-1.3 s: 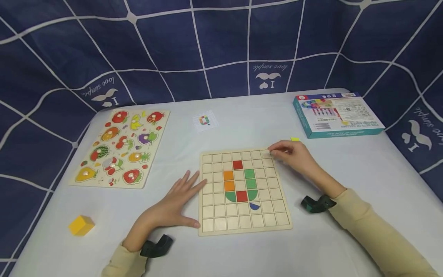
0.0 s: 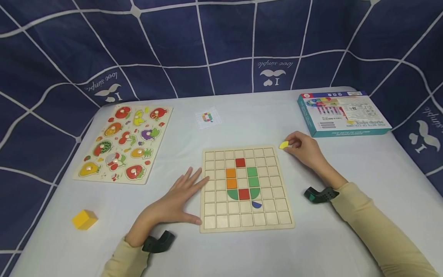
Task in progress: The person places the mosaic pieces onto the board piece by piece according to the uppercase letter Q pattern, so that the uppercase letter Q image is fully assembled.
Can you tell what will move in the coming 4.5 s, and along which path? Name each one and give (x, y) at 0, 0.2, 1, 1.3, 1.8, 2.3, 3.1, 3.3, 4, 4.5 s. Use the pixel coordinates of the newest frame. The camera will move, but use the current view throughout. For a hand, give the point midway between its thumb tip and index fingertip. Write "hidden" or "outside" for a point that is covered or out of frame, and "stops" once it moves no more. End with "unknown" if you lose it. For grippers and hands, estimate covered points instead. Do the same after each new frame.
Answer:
yellow quarter-circle mosaic piece: (284, 145) (283, 146) (231, 158) (230, 162) stops
yellow quarter-circle mosaic piece: (299, 140) (299, 140) (299, 140) (299, 140) (299, 140) (298, 141) (295, 142) (295, 143) (285, 142) (264, 150)
right hand: (286, 145) (287, 144) (231, 155) (229, 159) (234, 158) (292, 144) (297, 144) (296, 144) (285, 144) (261, 149)

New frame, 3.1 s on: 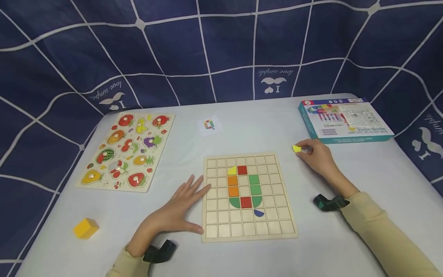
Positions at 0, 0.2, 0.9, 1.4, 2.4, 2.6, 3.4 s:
yellow quarter-circle mosaic piece: (297, 148) (296, 149) (287, 149) (265, 157) (254, 166) (252, 167) hidden
right hand: (298, 150) (298, 150) (286, 150) (262, 156) (251, 165) (250, 165) unknown

